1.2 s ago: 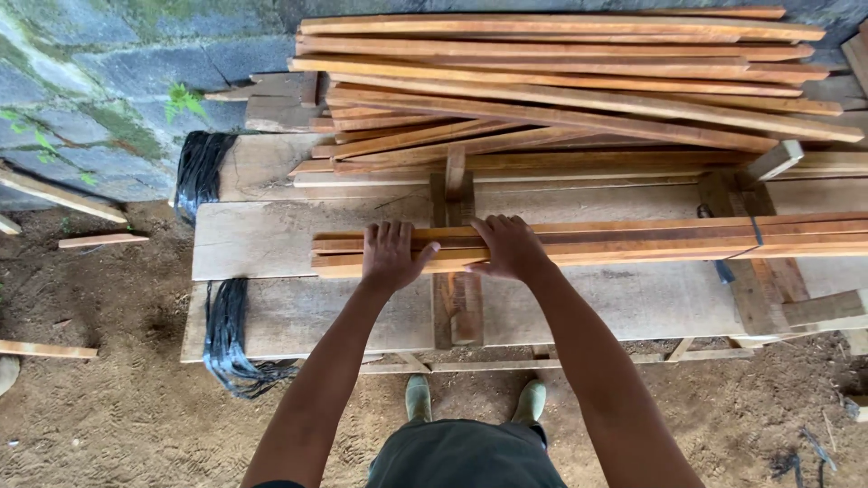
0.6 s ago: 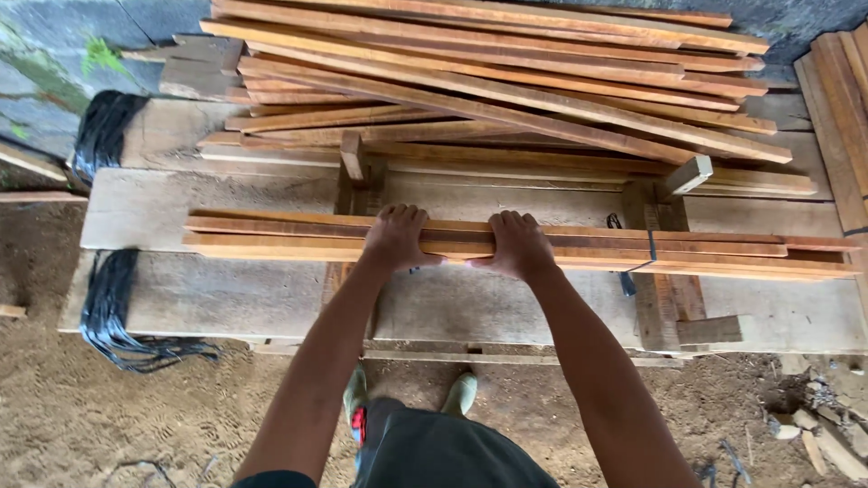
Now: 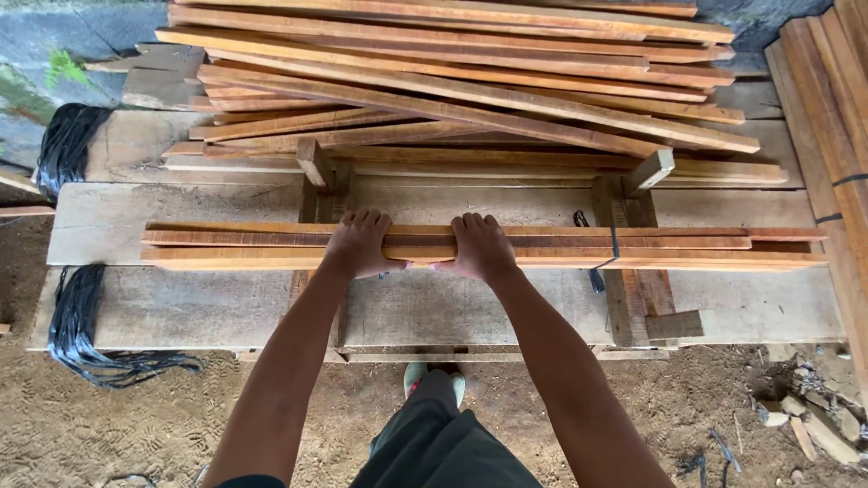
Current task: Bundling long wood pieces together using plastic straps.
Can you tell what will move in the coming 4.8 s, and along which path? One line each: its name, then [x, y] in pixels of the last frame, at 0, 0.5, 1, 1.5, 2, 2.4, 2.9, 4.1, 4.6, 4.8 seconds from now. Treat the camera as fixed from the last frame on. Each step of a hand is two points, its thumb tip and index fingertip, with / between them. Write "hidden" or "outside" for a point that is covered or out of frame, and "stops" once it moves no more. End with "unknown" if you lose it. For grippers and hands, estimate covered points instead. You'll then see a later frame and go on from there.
strapped bundle of long wood strips: [472, 248] [470, 248] [471, 252] [492, 245] [490, 257] [492, 253] [496, 235] stops
left hand: [404, 268]/[384, 229] [420, 270]/[405, 230] [421, 273]/[409, 234] [448, 268]/[424, 229] [445, 280]/[418, 244] [448, 272]/[422, 239] [439, 236]/[435, 209] [411, 253]/[431, 213] [410, 246]/[432, 214] [408, 246]/[432, 213]
right hand: [439, 266]/[458, 230] [436, 269]/[455, 232] [488, 277]/[489, 231] [539, 267]/[562, 229] [537, 276]/[559, 244] [541, 272]/[556, 238] [545, 239]/[561, 206] [561, 256]/[569, 208] [571, 246]/[563, 210] [571, 247]/[560, 210]

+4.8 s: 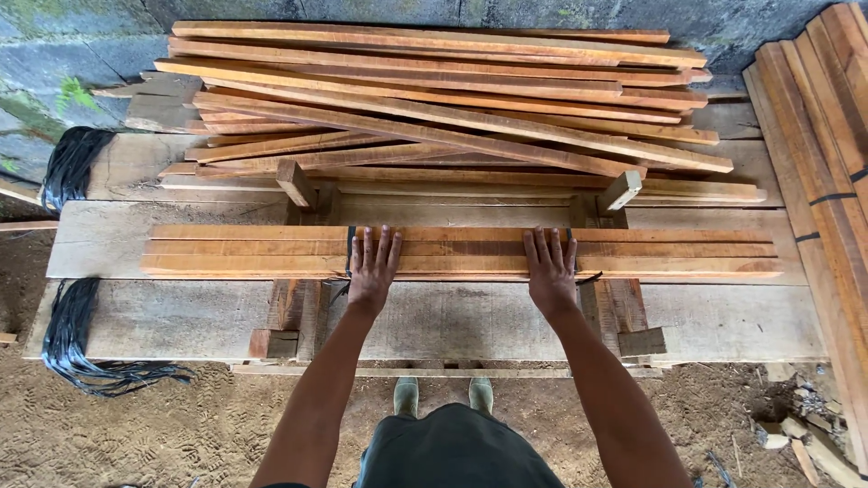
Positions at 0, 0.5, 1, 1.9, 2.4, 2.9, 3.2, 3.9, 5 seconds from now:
strapped bundle of long wood strips: [460, 253] [461, 252] [458, 255] [461, 237] [461, 238] [464, 244] [463, 260] [458, 274] [461, 269]
left hand: [378, 263]/[398, 232] [374, 270]/[398, 232] [373, 278]/[394, 233] [402, 266]/[398, 210] [407, 260]/[401, 222] [393, 264]/[382, 224] [390, 279]/[380, 240] [387, 298]/[378, 249] [392, 296]/[395, 251]
right hand: [540, 268]/[527, 231] [539, 271]/[528, 231] [537, 276]/[524, 233] [508, 270]/[521, 210] [506, 256]/[495, 217] [526, 269]/[539, 232] [526, 288]/[537, 251] [508, 296]/[531, 266] [514, 290]/[528, 242]

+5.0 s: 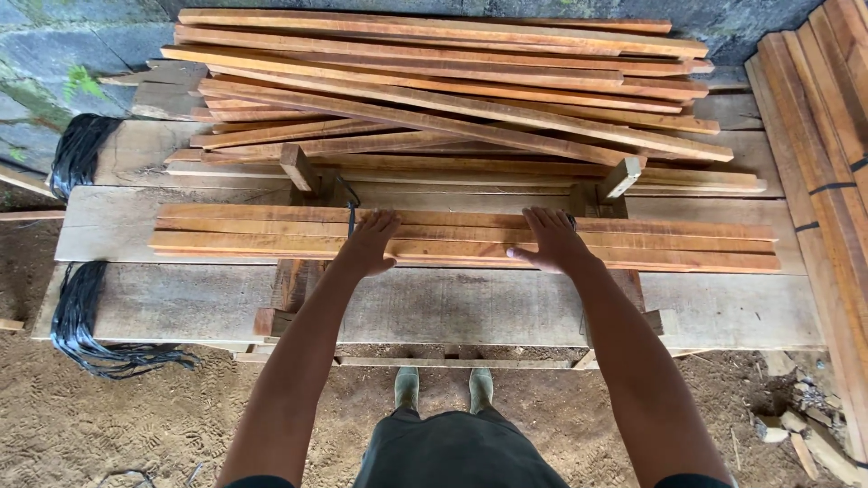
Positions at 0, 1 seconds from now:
left hand: [395, 264]/[399, 224] [399, 237]/[397, 257]
right hand: [510, 255]/[524, 212] [468, 193]/[485, 209]

